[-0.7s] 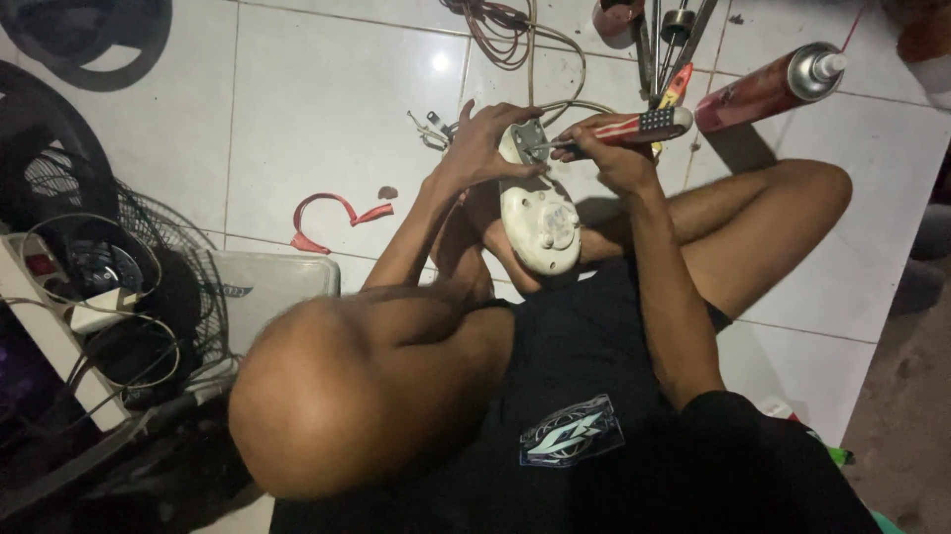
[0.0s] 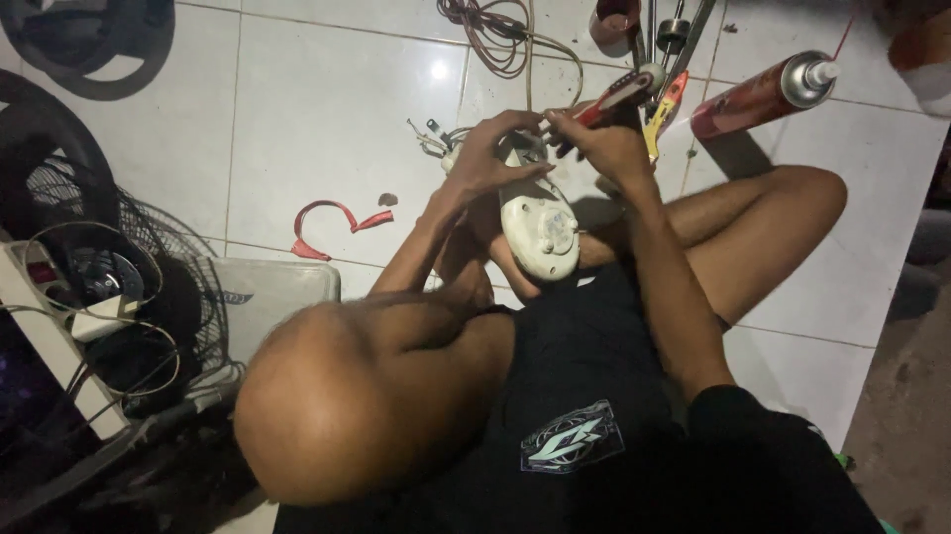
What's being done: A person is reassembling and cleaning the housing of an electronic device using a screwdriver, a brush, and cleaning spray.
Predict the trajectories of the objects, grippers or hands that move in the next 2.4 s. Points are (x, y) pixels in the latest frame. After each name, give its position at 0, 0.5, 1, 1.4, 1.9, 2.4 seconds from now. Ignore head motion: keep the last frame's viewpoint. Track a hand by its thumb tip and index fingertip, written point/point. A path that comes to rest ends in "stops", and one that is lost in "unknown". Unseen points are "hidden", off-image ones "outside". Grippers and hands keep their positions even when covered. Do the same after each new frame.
left hand: (544, 172)/(540, 125) (540, 155)/(540, 144) (539, 180)/(543, 118) (537, 184)/(538, 128) stops
right hand: (554, 119)/(567, 139) (630, 95)/(656, 35) (648, 82)/(642, 44) (659, 84)/(662, 31) (631, 91)/(661, 56) (623, 95)/(646, 61)

